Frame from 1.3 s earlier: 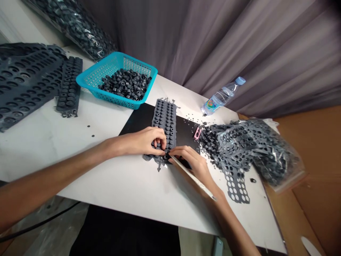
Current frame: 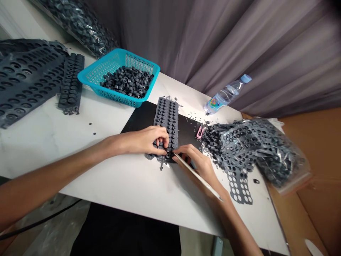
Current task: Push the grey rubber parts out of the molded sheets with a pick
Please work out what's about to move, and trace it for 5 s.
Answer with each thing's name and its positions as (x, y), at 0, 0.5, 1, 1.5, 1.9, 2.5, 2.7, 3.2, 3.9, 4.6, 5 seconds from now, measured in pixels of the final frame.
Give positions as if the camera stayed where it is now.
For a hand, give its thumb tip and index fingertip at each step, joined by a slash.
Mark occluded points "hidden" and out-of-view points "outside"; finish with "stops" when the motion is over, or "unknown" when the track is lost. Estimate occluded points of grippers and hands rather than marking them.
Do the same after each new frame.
long white pick: (198, 176) (193, 176) (193, 170) (199, 172) (196, 173) (194, 175) (192, 180) (209, 161) (203, 176) (195, 184) (216, 165)
left hand: (166, 152)/(166, 149) (167, 152)/(165, 149) (168, 154)/(166, 149) (168, 156)/(167, 148) (167, 156)/(166, 148) (168, 157)/(166, 148) (168, 156)/(166, 148) (168, 158)/(166, 149) (168, 158)/(173, 149) stops
right hand: (177, 159)/(174, 154) (173, 158)/(171, 153) (188, 146)/(189, 140) (179, 154)/(179, 150) (175, 159)/(173, 155) (174, 157)/(173, 154) (173, 155)/(171, 150) (201, 143)/(203, 136) (182, 160)/(177, 157) (185, 152)/(182, 146) (201, 146)/(201, 141)

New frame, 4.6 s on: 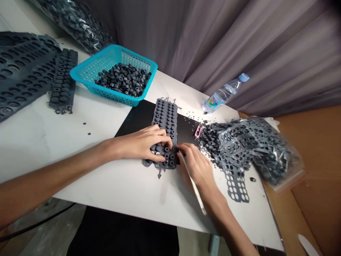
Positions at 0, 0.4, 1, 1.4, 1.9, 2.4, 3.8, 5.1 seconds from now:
grey molded rubber sheet: (164, 133) (163, 134) (165, 136) (165, 135) (165, 136) (165, 136) (166, 140) (164, 142)
long white pick: (193, 183) (214, 164) (200, 175) (198, 176) (191, 182) (212, 161) (191, 183) (196, 178)
left hand: (165, 159)/(170, 150) (165, 160)/(170, 149) (166, 163)/(172, 148) (165, 163)/(171, 148) (165, 163)/(172, 147) (165, 165)/(170, 150) (169, 153)/(169, 152) (168, 151)/(168, 150)
right hand: (183, 152)/(180, 146) (199, 145)/(199, 140) (179, 158)/(178, 155) (177, 158)/(177, 156) (177, 154)/(175, 147) (207, 145)/(207, 140) (179, 153)/(177, 145) (173, 160)/(173, 155)

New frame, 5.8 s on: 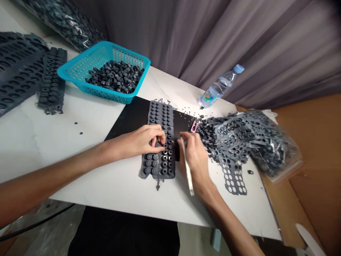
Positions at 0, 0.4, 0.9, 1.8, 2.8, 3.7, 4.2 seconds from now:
long white pick: (188, 166) (203, 166) (198, 171) (187, 171) (196, 172) (195, 168) (192, 170)
right hand: (179, 142)/(180, 135) (184, 147)/(183, 143) (177, 156)/(175, 152) (175, 147)/(172, 140) (175, 152)/(172, 145) (174, 153)/(172, 148) (171, 153)/(170, 149)

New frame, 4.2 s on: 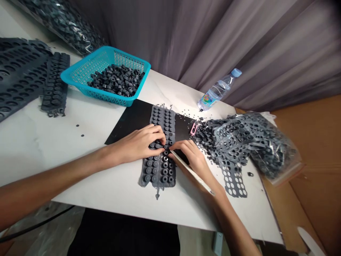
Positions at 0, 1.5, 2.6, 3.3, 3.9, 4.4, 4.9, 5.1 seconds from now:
grey molded rubber sheet: (161, 144) (161, 147) (161, 149) (162, 151) (161, 151) stops
long white pick: (192, 172) (192, 168) (194, 158) (192, 167) (195, 157) (202, 168) (200, 170) (198, 172)
left hand: (164, 148)/(164, 146) (163, 144)/(164, 143) (165, 148)/(164, 146) (163, 144)/(165, 142) (164, 145)/(165, 143) (165, 148)/(171, 144) stops
right hand: (171, 155)/(170, 151) (172, 152)/(171, 148) (190, 141)/(190, 134) (171, 152)/(171, 148) (190, 138)/(190, 133) (178, 155)/(177, 153) (178, 155)/(176, 153) (177, 155)/(174, 150)

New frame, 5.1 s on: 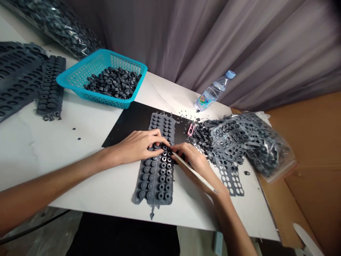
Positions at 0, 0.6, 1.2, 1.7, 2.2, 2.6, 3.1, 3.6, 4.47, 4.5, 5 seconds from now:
grey molded rubber sheet: (159, 155) (158, 155) (158, 159) (158, 159) (159, 162) stops
long white pick: (194, 172) (201, 159) (191, 169) (186, 174) (201, 158) (192, 166) (187, 170) (203, 156) (196, 167) (196, 167) (197, 157)
left hand: (163, 150)/(168, 146) (162, 152)/(164, 140) (160, 147)/(160, 145) (162, 148)/(161, 145) (162, 147)/(162, 142) (161, 148)/(164, 144) (162, 147)/(163, 144) (163, 148)/(164, 143) (162, 148)/(169, 144) (162, 148)/(169, 144) (164, 149)/(164, 141)
right hand: (174, 155)/(172, 151) (195, 142)/(196, 133) (170, 154)/(168, 151) (167, 154)/(165, 146) (190, 140)/(192, 132) (171, 152)/(170, 150) (168, 151)/(166, 145) (193, 138)/(193, 135) (176, 153)/(174, 149) (176, 152)/(174, 149) (191, 139)/(190, 135)

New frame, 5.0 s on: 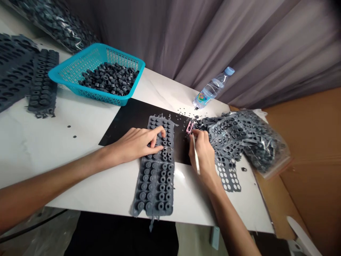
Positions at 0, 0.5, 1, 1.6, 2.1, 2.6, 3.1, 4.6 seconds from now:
long white pick: (196, 154) (196, 160) (194, 164) (190, 165) (203, 154) (192, 162) (189, 162) (187, 167)
right hand: (190, 137)/(189, 132) (176, 146)/(175, 144) (175, 148)/(173, 145) (173, 146)/(170, 140) (193, 135)/(194, 127) (173, 146)/(170, 144) (171, 146)/(169, 143) (169, 146)/(167, 140)

